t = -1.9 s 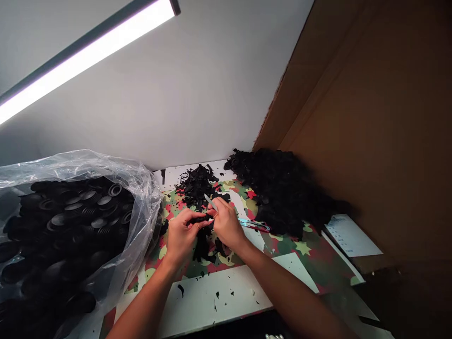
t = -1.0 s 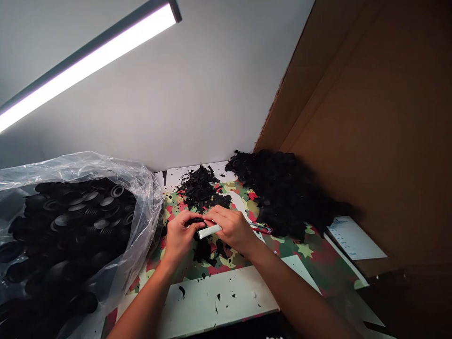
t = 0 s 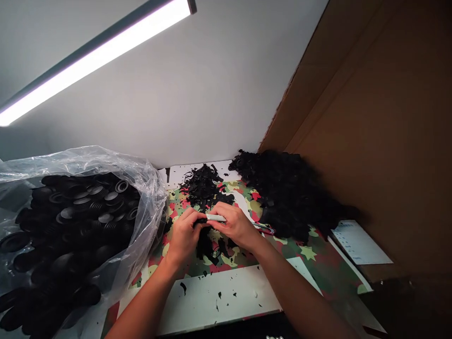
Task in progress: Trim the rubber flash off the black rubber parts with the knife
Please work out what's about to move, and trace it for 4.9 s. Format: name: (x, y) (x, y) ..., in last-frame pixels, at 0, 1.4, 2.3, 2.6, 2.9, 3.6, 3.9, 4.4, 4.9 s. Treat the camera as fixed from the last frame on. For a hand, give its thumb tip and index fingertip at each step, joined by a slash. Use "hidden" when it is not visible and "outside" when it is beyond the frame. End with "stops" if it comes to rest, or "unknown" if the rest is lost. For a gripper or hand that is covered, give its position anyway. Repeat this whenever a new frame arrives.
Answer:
white-handled knife: (216, 218) (233, 202) (211, 227) (213, 220) (235, 201) (231, 200) (221, 208) stops
left hand: (200, 220)/(207, 223) (204, 218)/(202, 212) (196, 222)/(209, 220) (201, 220)/(206, 219) (206, 221)/(205, 215) (209, 222)/(206, 205) (205, 222)/(202, 198) (207, 223)/(202, 213) (209, 223)/(205, 222)
right hand: (210, 219)/(210, 223) (218, 209)/(219, 212) (212, 223)/(208, 228) (210, 223)/(211, 227) (219, 210)/(222, 213) (213, 204)/(215, 212) (208, 217)/(210, 215) (211, 213)/(206, 213) (208, 215)/(208, 219)

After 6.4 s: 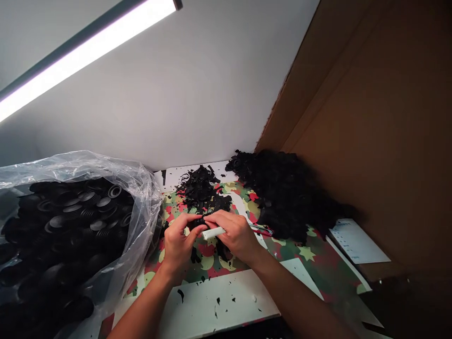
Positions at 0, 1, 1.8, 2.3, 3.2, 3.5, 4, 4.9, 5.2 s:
white-handled knife: (214, 232) (248, 219) (225, 247) (241, 209) (235, 239) (240, 231) (250, 220) (228, 226) (222, 228)
round black rubber part: (197, 223) (195, 218) (192, 222) (196, 223) (199, 222) (202, 222) (118, 213) hidden hidden
left hand: (203, 224)/(202, 220) (196, 222)/(192, 216) (199, 222)/(193, 217) (190, 224)/(192, 217) (202, 226)/(198, 216) (202, 224)/(199, 216) (126, 209)/(133, 198) (216, 230)/(213, 215) (213, 229)/(207, 220)
right hand: (210, 221)/(203, 225) (232, 206)/(217, 208) (205, 230)/(198, 233) (225, 201)/(225, 205) (204, 222)/(204, 227) (208, 218)/(208, 228) (226, 203)/(236, 218) (207, 224)/(213, 220) (204, 219)/(207, 219)

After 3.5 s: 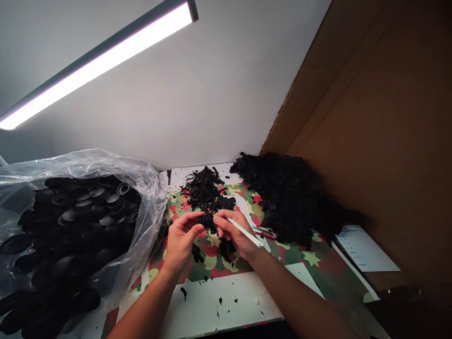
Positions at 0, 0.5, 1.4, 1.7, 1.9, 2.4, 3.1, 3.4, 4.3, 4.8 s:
white-handled knife: (244, 231) (254, 220) (232, 226) (226, 228) (221, 228) (218, 226) (227, 221) (249, 219) (239, 234) (230, 243)
round black rubber part: (206, 220) (127, 208) hidden hidden hidden hidden hidden hidden hidden hidden
round black rubber part: hidden hidden (212, 222) (209, 222) (206, 225) (207, 224) (205, 219) stops
left hand: (206, 223)/(203, 215) (134, 205)/(141, 194) (220, 229)/(217, 215) (217, 228)/(210, 219) (214, 228)/(215, 220) (213, 226)/(214, 222) (207, 220)/(206, 220) (203, 220)/(204, 217) stops
right hand: (213, 217)/(212, 227) (230, 203)/(240, 218) (211, 223)/(217, 219) (208, 218)/(210, 219) (207, 219)/(209, 224) (215, 218)/(213, 221) (218, 202)/(222, 209) (235, 196)/(221, 196) (213, 224)/(212, 228) (215, 217)/(209, 223)

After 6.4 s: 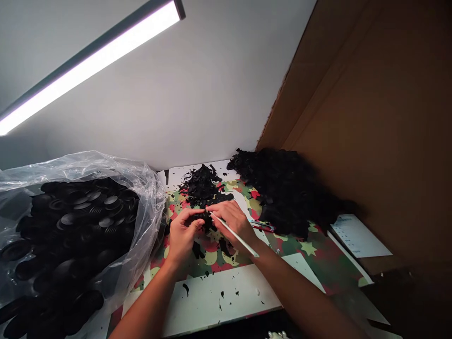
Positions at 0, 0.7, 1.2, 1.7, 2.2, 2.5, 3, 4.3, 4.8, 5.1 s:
white-handled knife: (234, 234) (243, 222) (238, 220) (238, 213) (253, 213) (206, 230) (204, 243) (214, 286) (229, 218) (235, 219)
left hand: (204, 219)/(203, 213) (200, 216)/(196, 209) (205, 220)/(200, 203) (204, 218)/(204, 220) (207, 219)/(199, 213) (208, 220)/(205, 207) (203, 222)/(208, 222) unknown
right hand: (214, 215)/(211, 220) (218, 211)/(218, 216) (214, 213)/(211, 218) (222, 202)/(215, 204) (226, 207)/(218, 209) (210, 214)/(204, 212) (209, 218)/(209, 224) (205, 232)/(211, 245) (212, 208)/(210, 218) (208, 213)/(212, 223)

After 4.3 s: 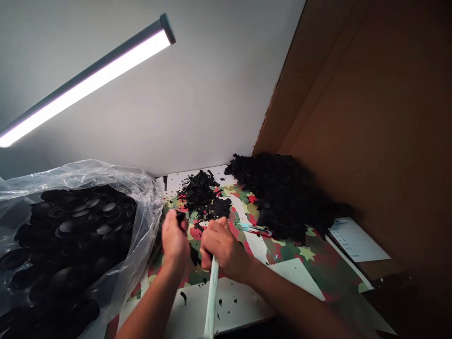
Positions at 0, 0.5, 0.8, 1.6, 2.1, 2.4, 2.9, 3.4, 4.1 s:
white-handled knife: (212, 294) (228, 224) (234, 224) (253, 219) (240, 238) (239, 236) (225, 254) (235, 232) (239, 223)
right hand: (203, 238)/(209, 252) (210, 214)/(209, 224) (206, 219)/(211, 229) (233, 209)/(214, 216) (210, 229)/(213, 232) (210, 229)/(213, 232) (208, 225)/(204, 233) (207, 224)/(208, 230) (219, 207)/(215, 211)

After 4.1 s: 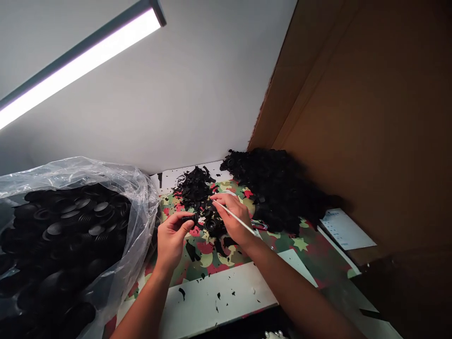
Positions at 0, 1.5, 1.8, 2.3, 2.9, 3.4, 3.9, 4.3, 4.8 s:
white-handled knife: (234, 218) (239, 228) (236, 231) (223, 232) (236, 224) (203, 237) (195, 237) (203, 248) (212, 225)
round black rubber part: (190, 219) (145, 211) (123, 208) hidden hidden hidden hidden hidden hidden
round black rubber part: hidden hidden hidden (205, 215) (193, 219) (197, 220) (193, 218) (192, 218) (194, 204)
left hand: (197, 219)/(195, 217) (150, 214)/(152, 202) (125, 198)/(128, 189) (205, 219)/(202, 214) (199, 224)/(196, 211) (199, 225)/(193, 204) (199, 221)/(200, 215) (199, 213)/(196, 215) (201, 207)/(194, 197)
right hand: (214, 203)/(210, 207) (223, 203)/(230, 215) (213, 215)/(226, 218) (206, 219)/(218, 221) (211, 212)/(205, 211) (199, 218)/(197, 217) (195, 216)/(198, 219) (196, 219)/(204, 227) (209, 212)/(209, 217)

